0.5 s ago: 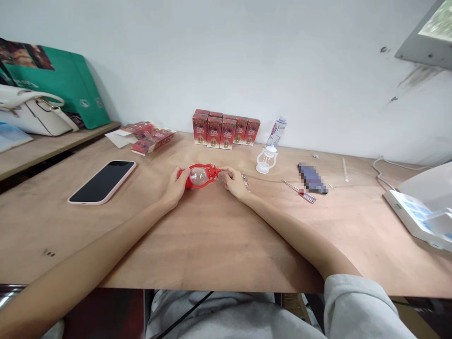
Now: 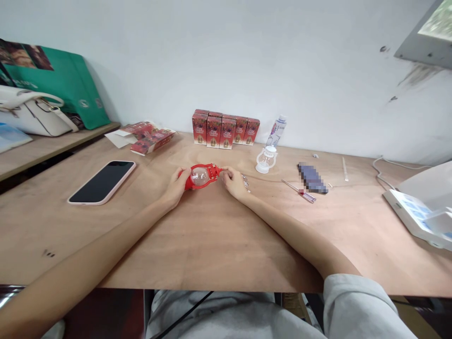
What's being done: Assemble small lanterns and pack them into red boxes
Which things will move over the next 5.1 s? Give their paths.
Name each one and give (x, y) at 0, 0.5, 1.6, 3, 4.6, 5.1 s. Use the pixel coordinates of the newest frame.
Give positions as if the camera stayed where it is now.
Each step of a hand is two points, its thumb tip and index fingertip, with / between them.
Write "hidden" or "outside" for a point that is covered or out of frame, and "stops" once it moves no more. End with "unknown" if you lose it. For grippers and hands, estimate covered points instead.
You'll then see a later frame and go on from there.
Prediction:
small red lantern: (200, 176) (202, 176) (198, 170) (220, 170) (220, 165) (220, 165)
red printed cardboard box: (153, 141) (153, 141) (153, 141) (156, 141) (194, 179) (199, 177)
left hand: (192, 169)/(190, 174) (191, 169)/(189, 175) (190, 171)/(186, 174) (148, 150)/(143, 146) (171, 164)/(171, 169) (181, 163)/(185, 152)

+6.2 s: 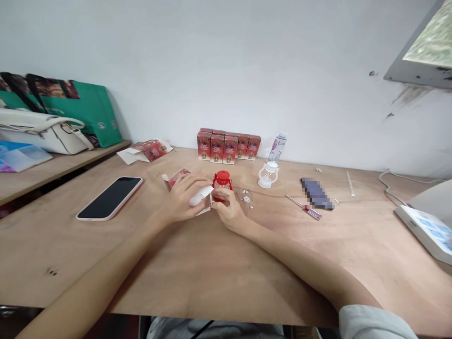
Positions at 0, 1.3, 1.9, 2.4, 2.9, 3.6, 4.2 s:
red printed cardboard box: (189, 189) (197, 186) (198, 182) (200, 180) (205, 180) (204, 183) (206, 185)
left hand: (205, 198)/(213, 185) (209, 197)/(211, 181) (199, 202)/(213, 191) (200, 195)/(213, 195) (193, 191)/(195, 193) (203, 198)/(206, 194) (204, 204)/(209, 192)
right hand: (213, 206)/(208, 204) (215, 203)/(214, 196) (219, 193)/(217, 195) (216, 200)/(214, 200) (217, 202)/(205, 201) (222, 199)/(207, 193) (217, 205)/(210, 194)

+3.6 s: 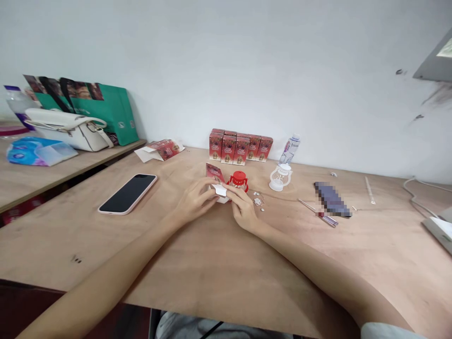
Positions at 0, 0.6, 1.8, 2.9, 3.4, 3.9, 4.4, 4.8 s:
red printed cardboard box: (217, 183) (219, 185) (226, 185) (209, 188) (209, 189) (208, 190) (210, 187) (217, 184)
left hand: (215, 198)/(219, 193) (217, 203)/(222, 192) (212, 203)/(224, 201) (218, 200)/(224, 188) (218, 200)/(223, 191) (219, 201)/(224, 193) (217, 199)/(223, 190) (218, 199)/(222, 190)
right hand: (234, 200)/(220, 193) (230, 205)/(223, 194) (234, 201)/(226, 197) (234, 199)/(228, 193) (236, 196)/(229, 185) (229, 200)/(228, 195) (225, 201)/(225, 203) (222, 205)/(221, 207)

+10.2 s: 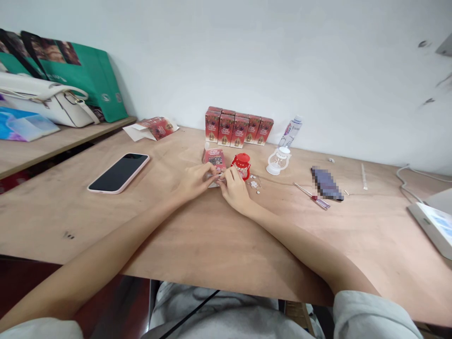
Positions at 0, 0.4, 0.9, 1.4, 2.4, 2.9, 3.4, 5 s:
small red lantern: (241, 167) (241, 167) (241, 167) (240, 169) (228, 180) (234, 153) (219, 138) (229, 134)
red printed cardboard box: (214, 164) (218, 162) (210, 158) (202, 157) (212, 155) (211, 162) (215, 166) (216, 165)
left hand: (218, 176)/(214, 176) (217, 177)/(213, 177) (212, 169)/(201, 158) (200, 169)/(198, 151) (218, 180)/(206, 154) (222, 181)/(209, 161) stops
right hand: (220, 179)/(220, 181) (217, 179)/(219, 179) (220, 181)/(217, 182) (236, 168)/(255, 157) (220, 186)/(225, 170) (221, 167)/(226, 151) (210, 145)/(221, 125) (217, 141)/(231, 114)

